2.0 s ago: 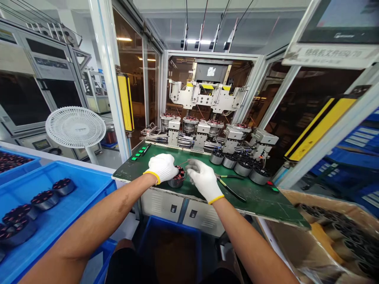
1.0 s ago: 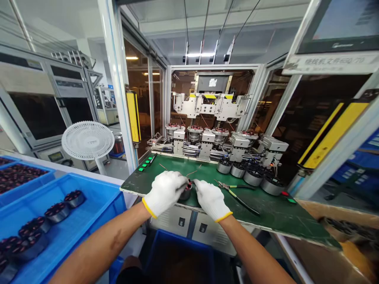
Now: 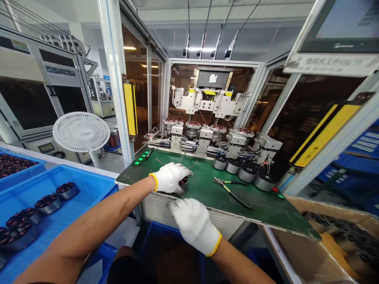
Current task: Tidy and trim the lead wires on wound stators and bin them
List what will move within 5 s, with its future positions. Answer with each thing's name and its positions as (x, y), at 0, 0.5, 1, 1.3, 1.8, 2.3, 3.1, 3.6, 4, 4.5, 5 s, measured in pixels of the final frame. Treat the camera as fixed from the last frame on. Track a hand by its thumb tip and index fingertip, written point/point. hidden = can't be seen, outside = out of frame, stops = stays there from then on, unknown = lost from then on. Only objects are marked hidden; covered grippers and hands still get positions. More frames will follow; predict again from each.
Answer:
left hand: (182, 190)/(192, 176) (185, 192)/(192, 179) (188, 190)/(191, 178) (188, 187)/(189, 178) (189, 186)/(188, 179) (188, 200)/(193, 197) (175, 183)/(186, 183) (192, 170)/(197, 167) (183, 189)/(188, 186) (184, 190)/(188, 186) (188, 185)/(190, 184)
right hand: (178, 210)/(173, 206) (198, 167)/(192, 168) (192, 192)/(191, 200) (177, 204)/(172, 212) (194, 183)/(193, 178) (204, 189)/(200, 189) (197, 190)/(195, 191) (190, 198)/(190, 198) (186, 200)/(185, 200) (196, 183)/(191, 177) (187, 197)/(184, 201)

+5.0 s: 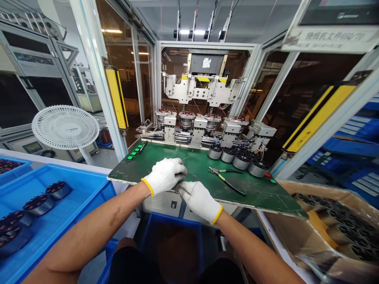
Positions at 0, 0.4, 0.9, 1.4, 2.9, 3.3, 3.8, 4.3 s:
left hand: (183, 176)/(184, 175) (181, 180)/(184, 173) (182, 180)/(186, 174) (186, 180)/(186, 175) (182, 183)/(183, 162) (182, 183)/(183, 163) (182, 183)/(183, 163) (175, 184)/(185, 167)
right hand: (182, 188)/(179, 192) (196, 170)/(196, 168) (194, 177)/(190, 181) (197, 184)/(196, 187) (191, 172)/(188, 177) (184, 173)/(187, 177) (191, 179)/(190, 175) (180, 184)/(178, 190)

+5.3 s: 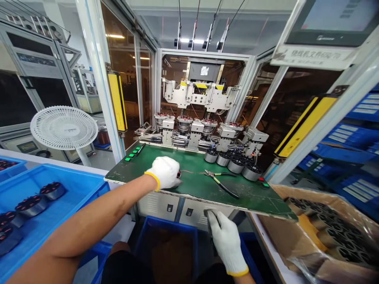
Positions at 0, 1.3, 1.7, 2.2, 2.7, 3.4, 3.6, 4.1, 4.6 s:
left hand: (181, 182)/(175, 171) (169, 186)/(178, 174) unknown
right hand: (210, 211)/(207, 214) (190, 168)/(190, 169) (163, 156)/(164, 156) (181, 200)/(180, 186) (172, 197)/(170, 197) (195, 176)/(192, 167) (184, 184)/(180, 174) (186, 181)/(184, 178) (187, 181)/(182, 177)

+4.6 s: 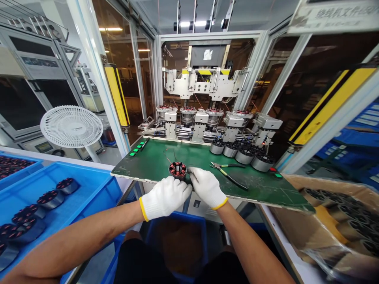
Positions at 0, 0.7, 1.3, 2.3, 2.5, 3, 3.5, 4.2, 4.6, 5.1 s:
left hand: (182, 192)/(186, 190) (172, 188)/(184, 186) (186, 167)/(193, 169) (177, 181)/(184, 176) (180, 178)/(183, 175) (179, 179)/(183, 171) (184, 178)/(179, 174) (184, 180)/(178, 175) (178, 184)/(178, 158) (185, 179)/(181, 160)
right hand: (192, 174)/(187, 170) (191, 176)/(189, 171) (185, 194)/(184, 192) (190, 174)/(186, 162) (194, 182)/(191, 181) (188, 179)/(189, 171) (182, 188)/(182, 191) (196, 183)/(193, 184) (187, 209)/(183, 196) (189, 170)/(190, 165)

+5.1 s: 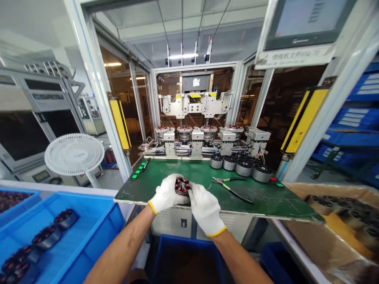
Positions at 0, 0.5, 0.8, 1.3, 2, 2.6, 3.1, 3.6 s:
left hand: (191, 200)/(184, 180) (189, 201)/(185, 181) (188, 200)/(185, 181) (189, 201)/(185, 181) (188, 201)/(186, 182) (186, 202)/(186, 182) (185, 201)/(188, 184) (180, 206)/(185, 179)
right hand: (194, 190)/(193, 184) (195, 188)/(190, 198) (195, 194)/(197, 192) (193, 200)/(192, 193) (191, 195)/(194, 197) (196, 200)/(193, 195) (186, 202)/(184, 208) (190, 227)/(188, 240)

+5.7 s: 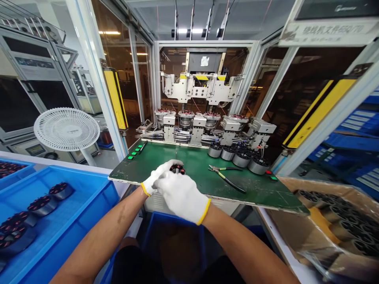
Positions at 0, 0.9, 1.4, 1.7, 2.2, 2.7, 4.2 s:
left hand: (179, 176)/(183, 166) (179, 184)/(182, 167) (178, 185)/(182, 168) (178, 180)/(183, 167) (177, 178)/(184, 166) (176, 181)/(186, 179) (180, 166)/(186, 167)
right hand: (162, 189)/(156, 187) (185, 159)/(184, 159) (185, 159)/(182, 159) (188, 160)/(186, 158) (184, 187)/(178, 190) (183, 189)/(179, 194) (190, 186)/(189, 185)

